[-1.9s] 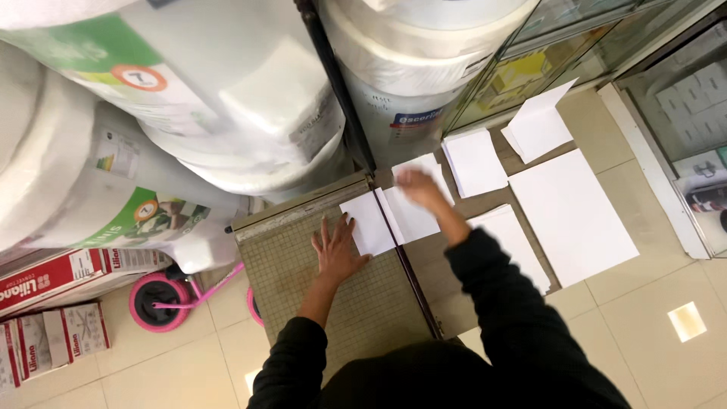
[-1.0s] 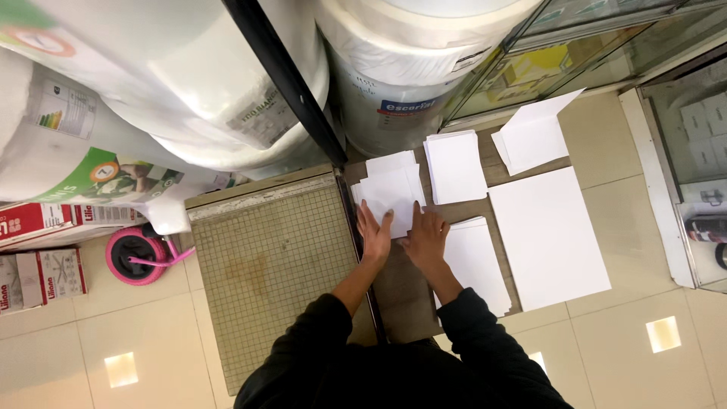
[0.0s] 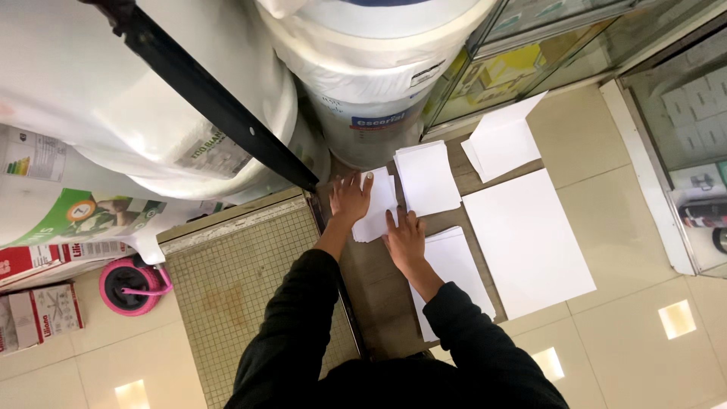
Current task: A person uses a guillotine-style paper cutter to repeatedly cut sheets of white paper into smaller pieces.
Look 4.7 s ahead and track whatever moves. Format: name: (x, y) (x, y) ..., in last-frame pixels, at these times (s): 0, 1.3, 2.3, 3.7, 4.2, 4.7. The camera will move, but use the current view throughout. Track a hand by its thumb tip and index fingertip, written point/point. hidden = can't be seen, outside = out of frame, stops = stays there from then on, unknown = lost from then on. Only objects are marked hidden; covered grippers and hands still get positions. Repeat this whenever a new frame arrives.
white paper sheets: (452, 278) (447, 289) (306, 328) (316, 243) (318, 241) (307, 242)
left hand: (372, 175)/(360, 173) (441, 303)/(432, 289) (257, 326)/(260, 315) (291, 273)/(283, 248) (291, 274)/(282, 246) (288, 270)/(278, 242)
right hand: (383, 237)/(388, 212) (484, 330)/(487, 333) (356, 294)/(360, 291) (364, 240)/(367, 225) (366, 240)/(368, 225) (150, 77)/(189, 7)

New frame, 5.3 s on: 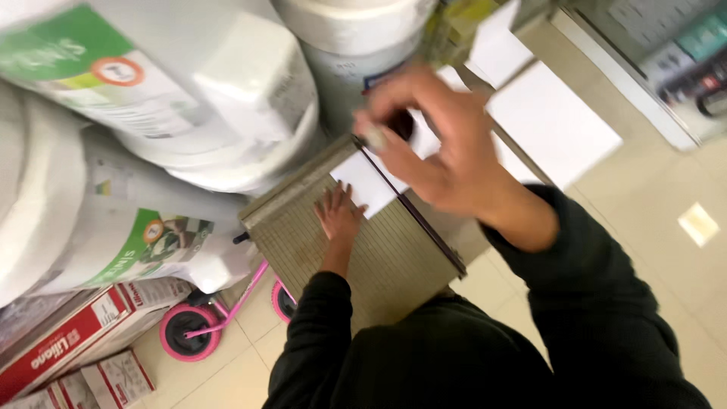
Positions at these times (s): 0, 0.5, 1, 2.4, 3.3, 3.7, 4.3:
black paper cutter blade arm: (389, 127) (430, 230) (440, 235) (286, 67) stops
white paper sheets: (369, 182) (367, 189) (363, 192) (406, 163) (413, 142) (412, 144) (408, 147)
small white paper piece: hidden (403, 170) (403, 170) (389, 156) hidden hidden hidden
left hand: (367, 207)/(351, 186) (366, 216)/(350, 196) (363, 214)/(346, 194) (426, 164)/(395, 158) (400, 138)/(382, 149) (388, 136)/(377, 116) (392, 132)/(389, 130)
right hand: (377, 135)/(382, 126) (500, 336)/(501, 307) (504, 324)/(505, 299) (424, 167)/(427, 165) (429, 153)/(441, 132) (438, 171)/(425, 134) (431, 163)/(420, 133)

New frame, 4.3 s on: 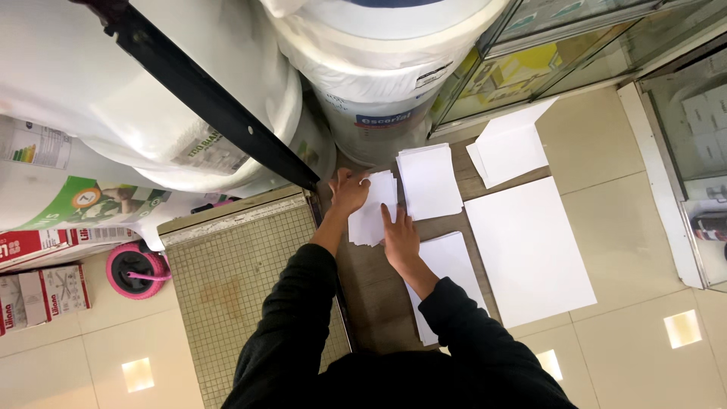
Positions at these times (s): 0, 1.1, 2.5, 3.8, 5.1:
white paper sheets: hidden (438, 289) (454, 304) (443, 314) (301, 260)
left hand: (366, 182)/(367, 175) (348, 167)/(351, 175) (443, 309)/(441, 299) (434, 304)/(413, 275) (268, 272)/(269, 268)
right hand: (384, 241)/(384, 205) (388, 244)/(372, 206) (468, 335)/(470, 339) (469, 333)/(464, 316) (358, 257)/(364, 243)

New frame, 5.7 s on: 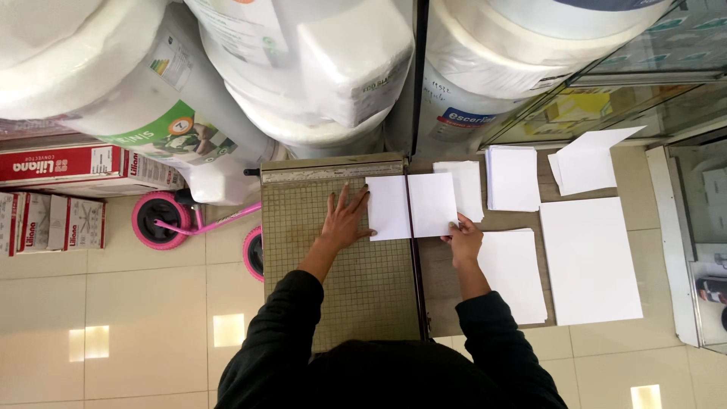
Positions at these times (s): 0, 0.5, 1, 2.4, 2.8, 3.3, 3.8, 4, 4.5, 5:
black paper cutter blade arm: (419, 66) (419, 66) (412, 50) (425, 288) outside (392, 64) stops
white paper sheets: (412, 207) (411, 207) (406, 206) (387, 212) (383, 214) (389, 216) (432, 218) (431, 215) (447, 204) (456, 199)
small white paper piece: hidden hidden hidden (434, 219) (428, 214) (422, 208) (433, 205) (429, 203) hidden hidden
left hand: (377, 234)/(369, 194) (375, 234)/(369, 194) (373, 233)/(365, 192) (373, 242)/(365, 200) (372, 237)/(364, 197) (382, 241)/(375, 201) (433, 231)/(422, 220) (430, 223)/(414, 223) (426, 203)/(419, 206) (467, 167)/(455, 159)
right hand: (452, 223)/(457, 214) (457, 203)/(465, 193) outside (423, 394)/(440, 394) (398, 119)/(398, 92) (417, 211)/(424, 208) (445, 232)/(456, 231) (444, 232)/(457, 229) (470, 223)/(472, 220) (460, 236)/(480, 211)

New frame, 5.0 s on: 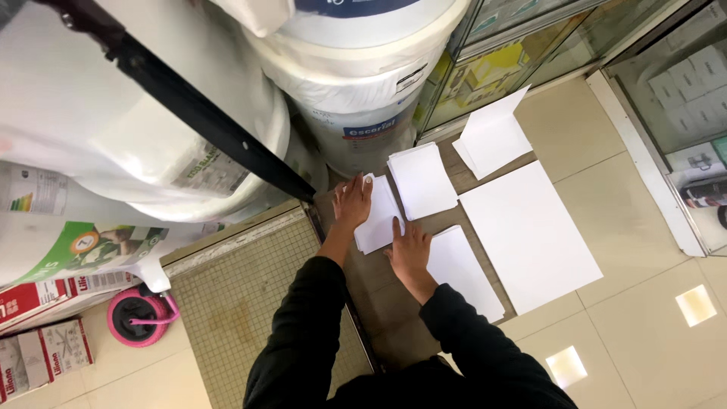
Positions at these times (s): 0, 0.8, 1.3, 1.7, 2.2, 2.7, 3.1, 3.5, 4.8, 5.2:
white paper sheets: hidden (447, 282) (447, 282) (447, 282) (447, 282) (447, 282) (447, 282) (446, 286) (464, 292) (455, 288)
left hand: (368, 179)/(360, 172) (378, 218)/(373, 203) (411, 327)/(411, 304) (447, 344)/(442, 311) (456, 328)/(439, 307) (461, 335)/(453, 314) (459, 319)/(449, 302) (463, 317)/(453, 304) (459, 325)/(452, 313) (454, 324)/(441, 298)
right hand: (386, 252)/(397, 219) (390, 242)/(399, 227) (460, 312)/(490, 297) (462, 323)/(496, 304) (467, 317)/(489, 296) (457, 333)/(492, 310) (460, 325)/(495, 306) (463, 322)/(487, 304) (467, 334)/(470, 313) (455, 325)/(456, 299)

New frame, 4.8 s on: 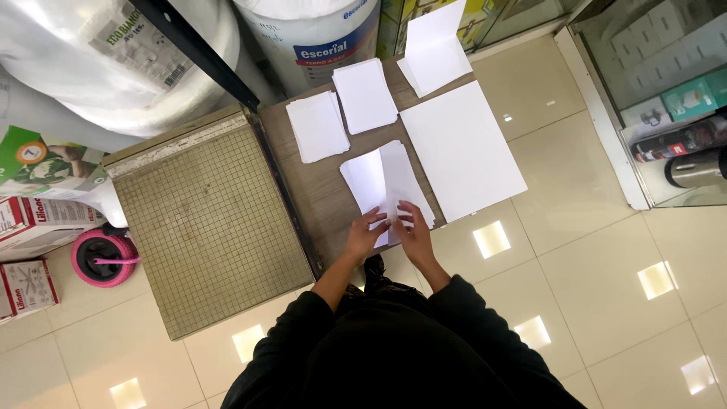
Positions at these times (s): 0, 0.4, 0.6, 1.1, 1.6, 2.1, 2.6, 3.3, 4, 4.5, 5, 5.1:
white paper sheets: (395, 187) (387, 183) (383, 185) (375, 188) (326, 210) (219, 215) (212, 221) (214, 216) (263, 154) stops
left hand: (391, 221)/(388, 214) (384, 216)/(378, 199) (381, 205)/(373, 201) (382, 204)/(373, 198) (312, 211)/(273, 171) (197, 237)/(186, 231) (189, 236)/(176, 228) (198, 232)/(198, 237) (228, 165)/(229, 169) (232, 183)/(214, 150) (238, 184)/(216, 150) (239, 184)/(218, 150)
right hand: (393, 222)/(399, 205) (383, 213)/(388, 194) (380, 218)/(386, 195) (379, 216)/(389, 194) (360, 204)/(350, 200) (251, 205)/(254, 191) (247, 211)/(244, 200) (302, 201)/(299, 189) (309, 160)/(315, 154) (308, 154)/(312, 148) (313, 153)/(316, 146) (315, 149)/(317, 142)

